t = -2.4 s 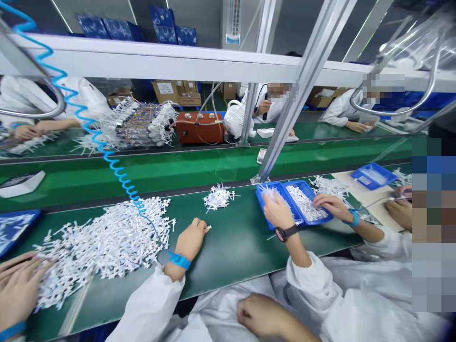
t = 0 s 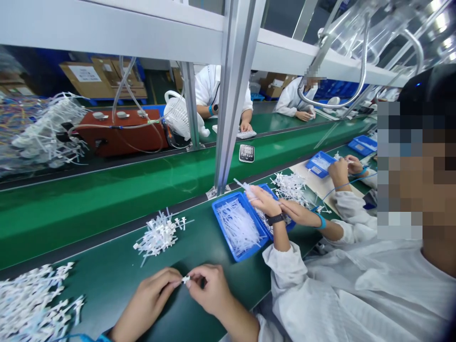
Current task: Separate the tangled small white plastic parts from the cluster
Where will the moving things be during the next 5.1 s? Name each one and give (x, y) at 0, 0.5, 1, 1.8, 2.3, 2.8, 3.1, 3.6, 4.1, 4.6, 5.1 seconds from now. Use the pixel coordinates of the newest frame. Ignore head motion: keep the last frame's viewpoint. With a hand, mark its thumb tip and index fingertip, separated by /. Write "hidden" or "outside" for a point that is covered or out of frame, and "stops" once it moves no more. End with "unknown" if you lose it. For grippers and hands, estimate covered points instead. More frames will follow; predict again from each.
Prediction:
small white plastic connector: (185, 279) hidden hidden (162, 266) stops
left hand: (179, 283)/(183, 286) (250, 241)/(252, 242) (220, 244)/(228, 243) (153, 265)/(158, 265) stops

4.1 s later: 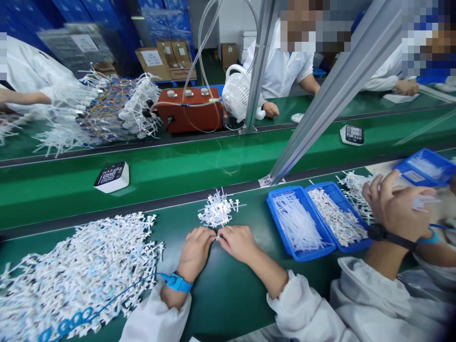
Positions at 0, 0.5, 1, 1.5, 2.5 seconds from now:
small white plastic connector: (217, 237) (217, 237) (217, 237) (228, 235) hidden
left hand: (214, 237)/(216, 237) (213, 235)/(215, 238) (215, 236)/(216, 238) (204, 242)/(203, 235) (169, 252)/(172, 247)
right hand: (220, 239)/(220, 237) (220, 239)/(221, 237) (220, 238)/(221, 236) (228, 236)/(229, 239) (241, 223)/(245, 233)

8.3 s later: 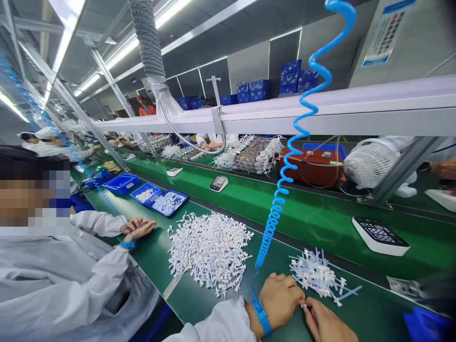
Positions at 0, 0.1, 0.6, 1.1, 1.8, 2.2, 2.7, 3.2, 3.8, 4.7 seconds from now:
small white plastic connector: (304, 306) (303, 306) (305, 302) (305, 304) (305, 306) (304, 303) (309, 288) hidden hidden hidden
left hand: (304, 304)/(303, 302) (303, 304)/(301, 301) (301, 298)/(304, 303) (302, 297)/(302, 303) (305, 303)/(303, 308) (304, 298)/(303, 303) (307, 284)/(305, 289) (280, 256)/(279, 251) (253, 257)/(254, 258) (257, 253)/(257, 244)
right hand: (306, 308)/(304, 307) (307, 308)/(304, 306) (310, 309)/(308, 308) (309, 311)/(308, 309) (309, 310)/(309, 311) (309, 310)/(308, 309) (310, 305)/(306, 301) (313, 309)/(308, 308) (314, 308)/(309, 308) outside

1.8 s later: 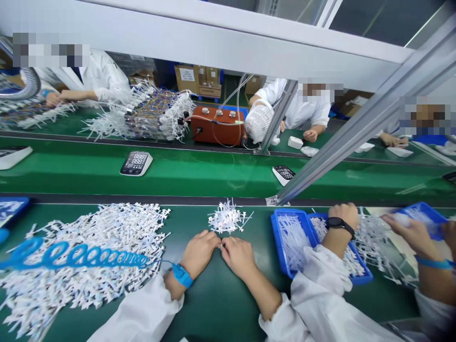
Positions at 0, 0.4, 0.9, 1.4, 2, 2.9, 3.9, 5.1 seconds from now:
small white plastic connector: (221, 245) (219, 244) (220, 234) hidden hidden hidden hidden hidden
small white plastic connector: hidden hidden hidden hidden hidden (169, 216) (218, 250) hidden
left hand: (220, 244)/(219, 248) (219, 241)/(219, 245) (217, 232)/(218, 236) (195, 220)/(195, 216) (169, 234)/(171, 233) (166, 231)/(168, 220) (217, 243)/(212, 244) (290, 242)/(287, 243)
right hand: (223, 247)/(224, 246) (223, 247)/(223, 246) (223, 244)/(221, 242) (225, 246)/(222, 246) (226, 244)/(223, 246) (245, 295)/(258, 310) (221, 252)/(219, 251) unknown

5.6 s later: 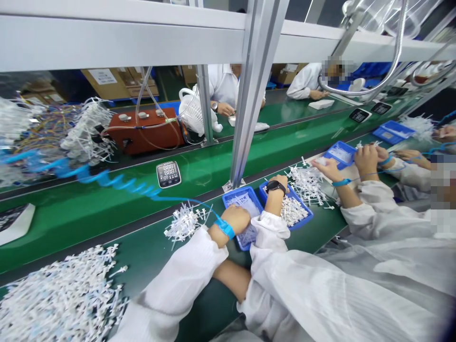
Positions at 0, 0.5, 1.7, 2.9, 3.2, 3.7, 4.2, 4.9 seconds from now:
small white plastic connector: hidden hidden (179, 256) (180, 256) (179, 257) (179, 255) (179, 256) (107, 282)
left hand: (245, 228)/(244, 227) (204, 224)/(213, 217) (170, 257)/(176, 257) (176, 257)/(180, 257) (176, 257)/(180, 254) (174, 255)/(179, 256) (176, 258)/(180, 257) (93, 289)/(108, 283)

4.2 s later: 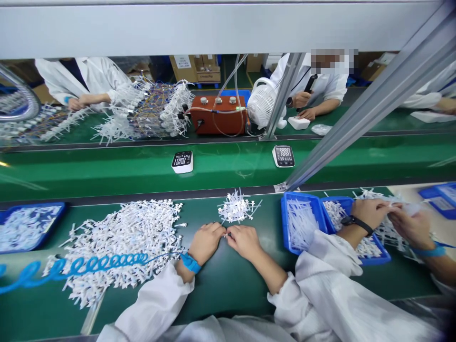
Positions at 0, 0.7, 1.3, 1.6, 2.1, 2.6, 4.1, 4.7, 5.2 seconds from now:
small white plastic connector: (226, 235) (195, 234) (219, 225) hidden hidden hidden hidden hidden hidden
small white plastic connector: hidden hidden hidden hidden (185, 225) (209, 228) hidden (219, 232) hidden
left hand: (223, 235)/(226, 235) (187, 235)/(194, 235) (214, 226)/(217, 223) (241, 210)/(243, 209) (178, 229)/(182, 224) (205, 231)/(210, 226) (290, 225)/(289, 226) (298, 225)/(297, 226) (305, 227)/(303, 226)
right hand: (228, 236)/(229, 235) (233, 232)/(231, 233) (232, 234)/(230, 235) (231, 235)/(229, 235) (232, 237)/(230, 239) (222, 235)/(221, 238) (395, 194)/(376, 203) (393, 204)/(385, 201) unknown

